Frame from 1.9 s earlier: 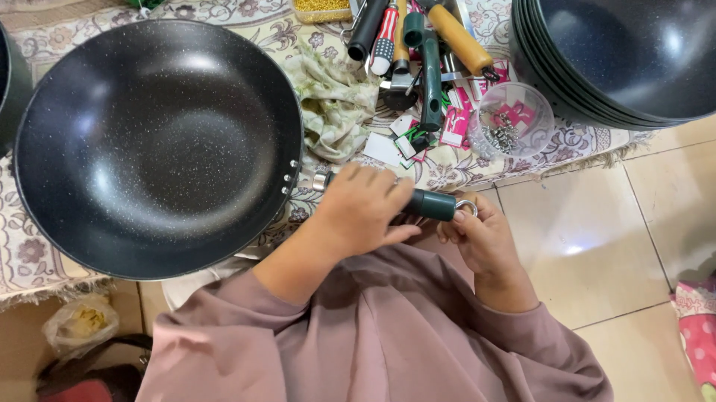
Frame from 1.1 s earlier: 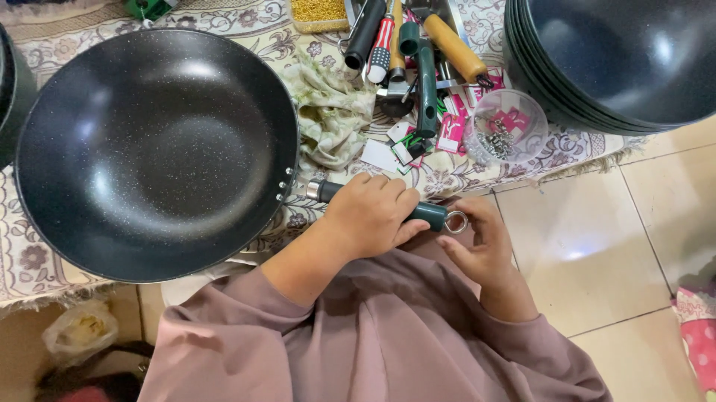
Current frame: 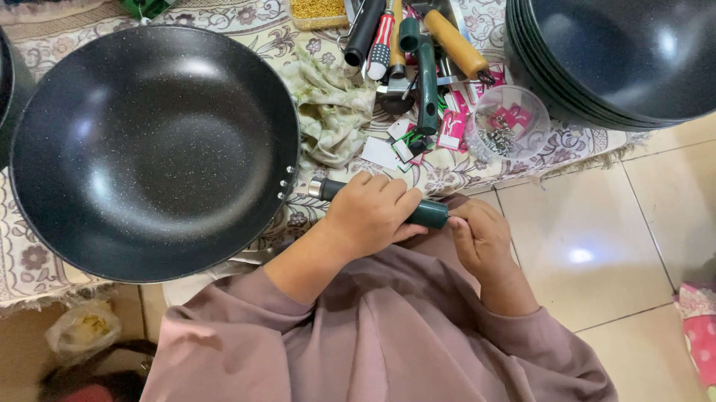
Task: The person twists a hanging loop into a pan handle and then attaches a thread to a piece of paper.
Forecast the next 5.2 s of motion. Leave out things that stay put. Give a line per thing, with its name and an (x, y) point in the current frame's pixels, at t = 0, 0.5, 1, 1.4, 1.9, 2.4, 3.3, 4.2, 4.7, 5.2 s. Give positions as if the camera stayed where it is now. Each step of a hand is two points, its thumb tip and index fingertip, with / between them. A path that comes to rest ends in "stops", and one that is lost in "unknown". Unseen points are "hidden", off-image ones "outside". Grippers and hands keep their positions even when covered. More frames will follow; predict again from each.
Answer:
black speckled pan with dark handle: (158, 154) (158, 158) (150, 160) (148, 162) (139, 168) (153, 175) (67, 213) (106, 203) (126, 198) (149, 191)
metal hanging loop: (452, 220) (459, 219) hidden hidden hidden hidden hidden hidden (468, 196) (464, 190)
left hand: (427, 225)/(412, 194) (392, 219)/(383, 177) (377, 209)/(359, 181) (377, 211)/(358, 181) (310, 222)/(291, 184) (298, 219)/(300, 194) (286, 237)/(285, 219) (262, 233)/(284, 184) (276, 251)/(265, 213) (306, 263)/(291, 218)
right hand: (453, 218)/(444, 214) (439, 236)/(459, 201) (426, 223)/(434, 196) (426, 222)/(435, 195) (380, 235)/(385, 210) (392, 210)/(393, 178) (413, 237)/(426, 208) (422, 230)/(434, 205) (444, 209)/(471, 173) (469, 202)/(462, 190)

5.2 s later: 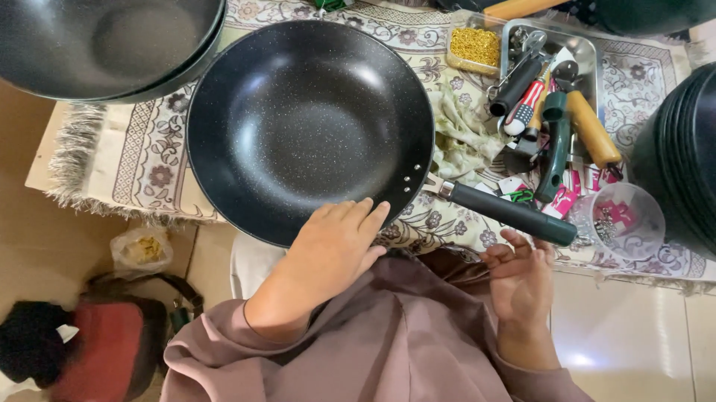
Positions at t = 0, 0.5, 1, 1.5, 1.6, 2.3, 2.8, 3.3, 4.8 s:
black speckled pan with dark handle: (311, 134) (309, 134) (300, 142) (300, 146) (301, 147) (282, 141) (266, 152) stops
metal hanging loop: (562, 238) (584, 225) (579, 222) (570, 233) (574, 235) (564, 195) (552, 179) stops
left hand: (381, 251)/(385, 205) (392, 246)/(402, 205) (386, 235)/(392, 200) (379, 234)/(393, 209) (378, 235)/(393, 210) (375, 220)/(388, 188) (434, 246)/(453, 216) (438, 239)/(455, 201) (432, 258)/(445, 237)
right hand: (541, 254)/(539, 241) (547, 227)/(522, 223) (549, 226)/(523, 222) (487, 237)/(471, 222) (485, 234)/(470, 218) (491, 248)/(491, 234) (498, 247)/(500, 234) (487, 245)/(491, 226) (478, 228)/(489, 216)

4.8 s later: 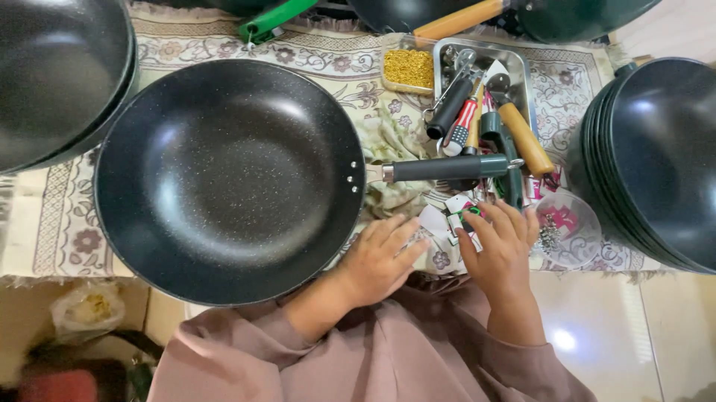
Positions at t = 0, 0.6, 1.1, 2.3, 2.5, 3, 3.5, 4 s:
black speckled pan with dark handle: (230, 182) (248, 181) (254, 197) (263, 186) (264, 184) (268, 179) (270, 181) (275, 175)
metal hanging loop: (516, 163) (526, 230) (534, 280) (540, 273) (542, 271) (548, 262) stops
left hand: (417, 264)/(427, 242) (342, 274)/(352, 247) (354, 287)/(363, 250) (352, 268)/(355, 236) (343, 268)/(358, 233) (370, 265)/(368, 229) (364, 265)/(371, 229) (357, 255)/(374, 221)
right hand: (458, 228)/(467, 215) (473, 188)/(483, 176) (508, 286)/(526, 264) (537, 274)/(527, 265) (538, 274)/(528, 258) (543, 263)/(531, 253) (544, 264)/(525, 250) (533, 268)/(536, 245)

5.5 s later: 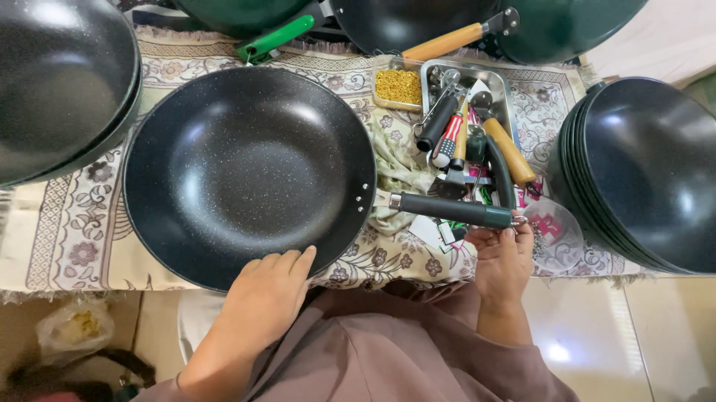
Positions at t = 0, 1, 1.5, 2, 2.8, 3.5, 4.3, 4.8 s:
black speckled pan with dark handle: (251, 179) (217, 204) (217, 204) (217, 204) (217, 204) (217, 204) (217, 204) (210, 220)
metal hanging loop: (518, 221) hidden hidden hidden hidden (497, 209) stops
left hand: (305, 283)/(309, 250) (429, 243)/(419, 202) (421, 269)/(406, 221) (420, 277)/(409, 228) (418, 268)/(414, 225) (409, 241)/(422, 228) (348, 281)/(358, 249) (337, 245)/(333, 247)
right hand: (507, 230)/(510, 219) (447, 198)/(432, 181) (398, 113)/(385, 109) (392, 121)/(391, 117) (398, 89)/(395, 94) (418, 94)/(413, 106) (415, 76)/(414, 87) (395, 111)/(386, 106)

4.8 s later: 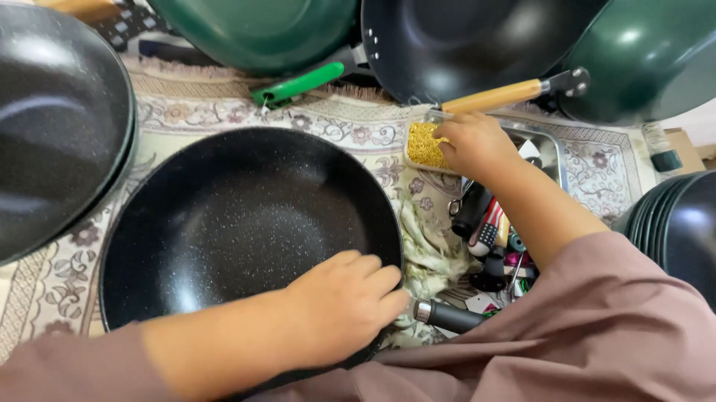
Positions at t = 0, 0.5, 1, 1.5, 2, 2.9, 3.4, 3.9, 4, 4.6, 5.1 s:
black speckled pan with dark handle: (252, 255) (255, 254) (265, 255) (285, 205) stops
gold beaded thread: hidden hidden hidden hidden (440, 368) (453, 346) (446, 350) (456, 347) (460, 343) (474, 349) (485, 353)
left hand: (388, 306)/(384, 307) (383, 300)/(380, 302) (387, 325)/(386, 312) (420, 365)/(437, 354) (446, 372)/(460, 338) (448, 346)/(451, 338) (445, 343)/(447, 337) (439, 344)/(440, 341) (437, 343)/(438, 339) (459, 359)/(462, 357) (485, 342)/(490, 336)
right hand: (445, 143)/(436, 137) (422, 155)/(417, 155) (451, 128)/(445, 129) (505, 167)/(497, 160) (461, 373)/(453, 368) (463, 351)/(460, 333) (444, 359)/(451, 344) (474, 347)/(477, 345) (482, 345)/(486, 343) (455, 362)/(457, 330) (488, 355)/(484, 348)

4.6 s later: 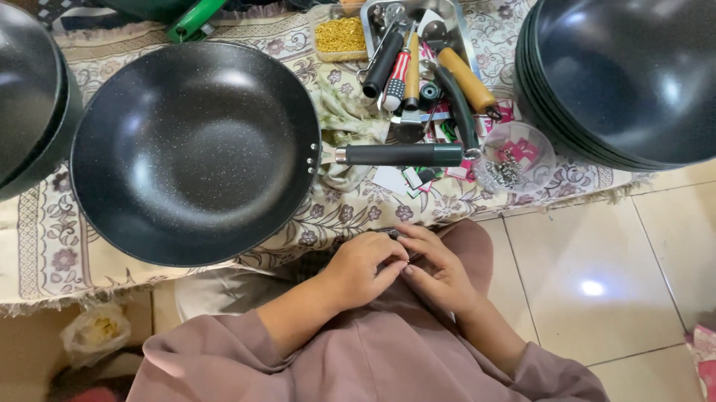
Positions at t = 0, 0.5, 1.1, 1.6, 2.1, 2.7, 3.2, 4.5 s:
black speckled pan with dark handle: (197, 154) (197, 154) (182, 158) (183, 140) stops
metal hanging loop: (472, 154) (472, 154) (459, 184) (451, 224) stops
gold beaded thread: (422, 252) (436, 254) (472, 249) (484, 246) (451, 249) (449, 252) (483, 227) hidden
left hand: (403, 261)/(404, 258) (429, 242)/(432, 236) (409, 189)/(414, 178) (399, 220)/(413, 219) (435, 251)/(449, 238) (437, 252)/(440, 249) (423, 241)/(429, 237) (415, 213)/(420, 198)
right hand: (404, 267)/(399, 239) (442, 257)/(439, 252) (476, 251)/(473, 243) (492, 250)/(490, 242) (455, 250)/(455, 241) (460, 251)/(458, 244) (495, 227)/(496, 223) (439, 190)/(447, 197)

